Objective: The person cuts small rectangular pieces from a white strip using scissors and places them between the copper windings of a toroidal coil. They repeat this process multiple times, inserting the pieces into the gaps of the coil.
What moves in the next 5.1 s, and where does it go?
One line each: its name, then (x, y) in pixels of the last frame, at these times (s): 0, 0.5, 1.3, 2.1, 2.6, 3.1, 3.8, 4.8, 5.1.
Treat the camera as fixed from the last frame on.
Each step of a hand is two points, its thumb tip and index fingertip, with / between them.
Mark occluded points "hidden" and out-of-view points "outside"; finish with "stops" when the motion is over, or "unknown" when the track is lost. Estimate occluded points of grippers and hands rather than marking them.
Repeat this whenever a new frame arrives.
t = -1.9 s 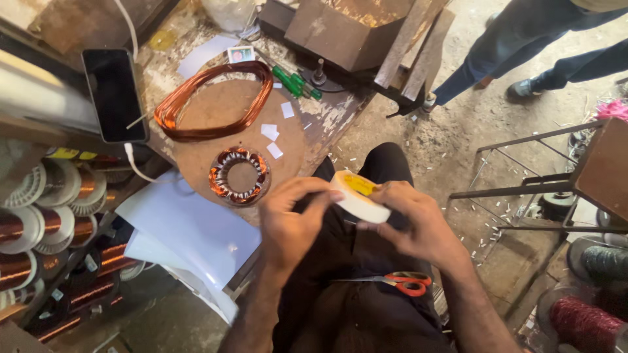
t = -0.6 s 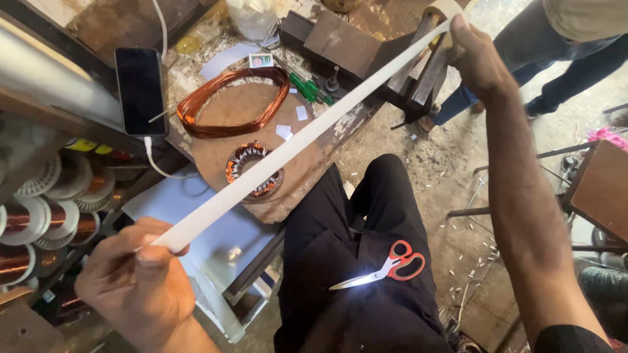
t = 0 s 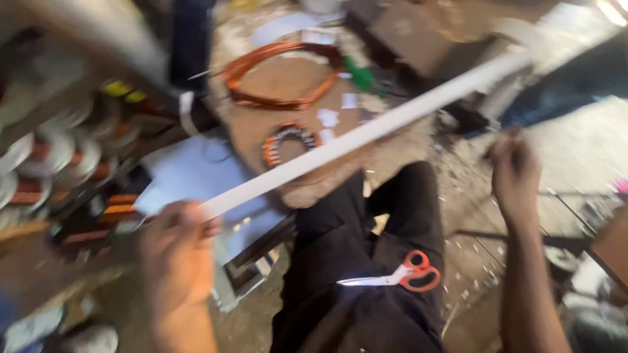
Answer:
orange-handled scissors: (397, 277) (397, 298) (322, 291) (323, 287) (408, 295) (393, 278) stops
small white tape piece: hidden hidden hidden hidden (319, 224) (321, 227) (276, 131) hidden hidden
left hand: (189, 214)/(196, 207) (205, 219)/(240, 215) (216, 248)/(258, 236) (239, 253)/(276, 240) (303, 239)/(304, 227) (322, 252)/(314, 229) (271, 133)/(246, 97) (272, 121)/(273, 114) (264, 125)/(267, 108)
right hand: (503, 148)/(499, 163) (427, 299)/(427, 288) (346, 332)/(344, 299) (323, 328)/(341, 304) (424, 321)/(419, 305) (332, 231)/(329, 196) (287, 132)/(289, 108) (283, 124)/(279, 112) (282, 127)/(278, 115)

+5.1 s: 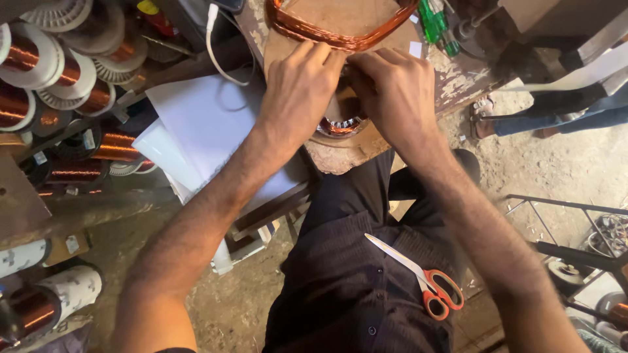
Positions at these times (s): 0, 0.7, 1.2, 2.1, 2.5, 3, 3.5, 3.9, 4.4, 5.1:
orange-handled scissors: (419, 273) (419, 273) (419, 273) (419, 273) (419, 273) (440, 254) (432, 257) (406, 227) (373, 216) (383, 212)
left hand: (329, 66)/(339, 45) (331, 61)/(306, 24) (331, 44)/(327, 44) (329, 50)/(329, 46) (364, 70)/(390, 37) (619, 119)/(598, 92) (453, 164)/(443, 156) (338, 189)/(337, 179) (314, 191)/(317, 188) (308, 199)/(313, 193)
right hand: (352, 74)/(351, 57) (345, 63)/(352, 54) (348, 68)/(348, 51) (356, 57)/(362, 41) (444, 115)/(449, 99) (447, 279)/(449, 258) (466, 288)/(444, 259) (408, 280)/(400, 241) (377, 300)/(359, 249) (370, 282)/(373, 247)

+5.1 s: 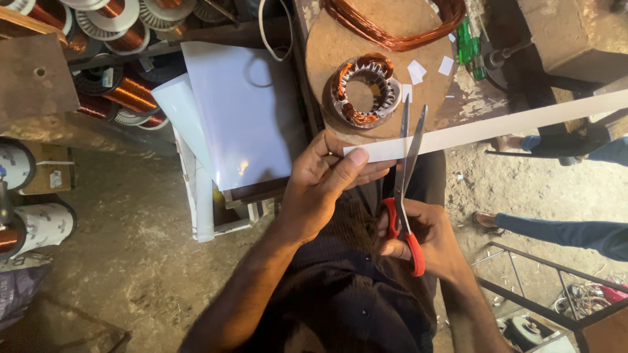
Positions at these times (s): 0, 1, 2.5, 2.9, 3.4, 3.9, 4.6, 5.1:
orange-handled scissors: (400, 199) (400, 254) stops
ring stator with copper windings: (365, 92) (365, 92) (393, 113) (392, 112) (382, 116) (369, 101) (381, 100) (385, 101)
small white tape piece: hidden (385, 147) hidden hidden hidden (387, 61) hidden hidden
left hand: (356, 157)/(360, 155) (365, 154)/(372, 144) (424, 57)/(439, 38) (418, 67)/(438, 51) (418, 70)/(411, 69) (376, 63)/(365, 8) (387, 68)/(391, 64) (400, 61)/(392, 63)
right hand: (382, 254)/(384, 229) (414, 277)/(409, 252) (426, 86)/(435, 58) (428, 92)/(439, 58) (427, 84)/(434, 72) (394, 70)/(397, 61) (401, 98)/(420, 74) (417, 87)/(426, 62)

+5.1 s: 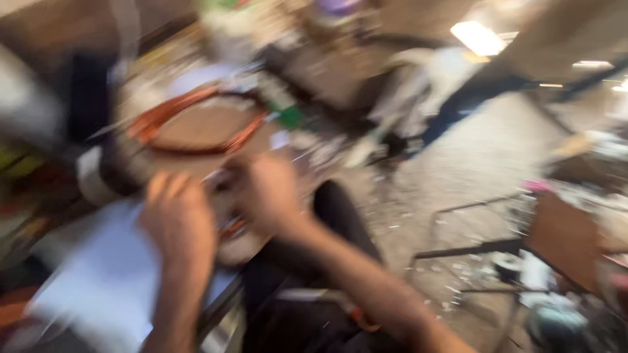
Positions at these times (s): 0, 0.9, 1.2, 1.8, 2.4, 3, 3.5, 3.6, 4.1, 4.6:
orange-handled scissors: (334, 299) (334, 299) (349, 304) (344, 274) (299, 257) (339, 267) (328, 299) stops
ring stator with copper windings: (226, 206) (209, 224) (209, 224) (209, 224) (209, 224) (209, 224) (209, 224) (209, 224) (223, 219) (226, 214)
small white tape piece: hidden hidden hidden hidden hidden (212, 262) (253, 283) (254, 273) (210, 203) hidden
left hand: (205, 183)/(201, 188) (352, 163)/(354, 149) (410, 139)/(389, 123) (303, 233)/(299, 230) (233, 270)/(246, 249) (218, 274)/(226, 249) (263, 305)/(251, 282) (251, 292)/(244, 273) (205, 203)/(172, 178) (206, 197)/(192, 174)
right hand: (237, 187)/(229, 165) (378, 304)/(373, 282) (395, 332)/(378, 296) (361, 303)/(354, 280) (313, 338)/(288, 295) (343, 332)/(329, 306) (293, 291)/(274, 247) (270, 279)/(259, 250) (218, 203)/(220, 186) (215, 194)/(211, 182)

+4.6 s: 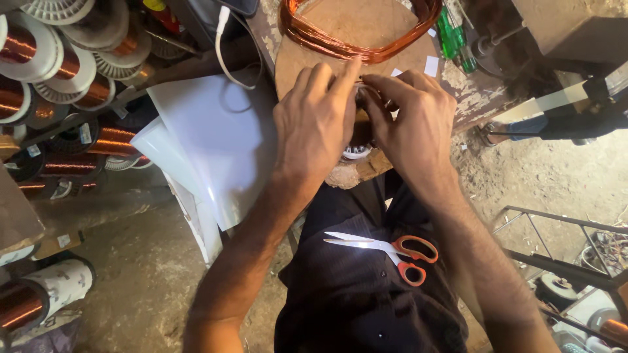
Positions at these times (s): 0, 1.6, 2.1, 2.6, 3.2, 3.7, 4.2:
ring stator with copper windings: (359, 122) (344, 125) hidden hidden (341, 139) stops
left hand: (354, 91)/(355, 57) (317, 91)/(310, 56) unknown
right hand: (366, 93)/(369, 76) (398, 103)/(407, 80) (371, 89)/(367, 74) (354, 108)/(350, 98) (433, 270)/(436, 261) (417, 289)/(415, 265) (417, 289)/(409, 259)

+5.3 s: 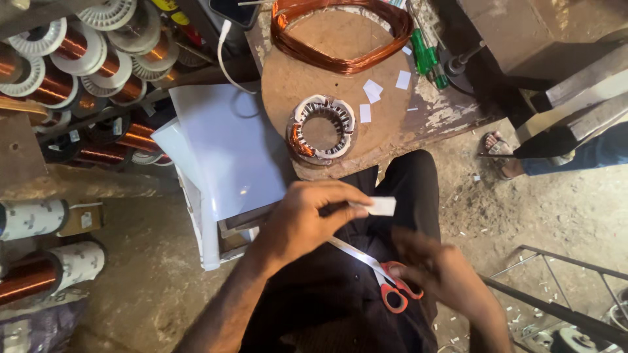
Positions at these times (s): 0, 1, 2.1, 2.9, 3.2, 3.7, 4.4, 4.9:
orange-handled scissors: (377, 268) (377, 268) (377, 268) (377, 268) (377, 268) (377, 268) (397, 281) (387, 269)
ring stator with copper windings: (321, 129) (332, 130) (325, 142) (325, 139) (334, 127) (335, 131) (352, 136) (352, 136)
small white tape piece: (375, 206) (305, 101) hidden (322, 103) hidden hidden hidden hidden
left hand: (363, 212)/(368, 195) (306, 114)/(284, 82) (332, 109)/(330, 97) (308, 107)/(290, 73) (310, 97)/(311, 94) (321, 95)/(318, 95) (563, 144)/(574, 118) (552, 169)/(541, 161)
right hand: (394, 276)/(393, 231) (318, 105)/(316, 54) (350, 119)/(351, 103) (329, 109)/(340, 85) (330, 105)/(322, 88) (334, 101)/(340, 95) (435, 310)/(440, 295) (416, 288)/(421, 267)

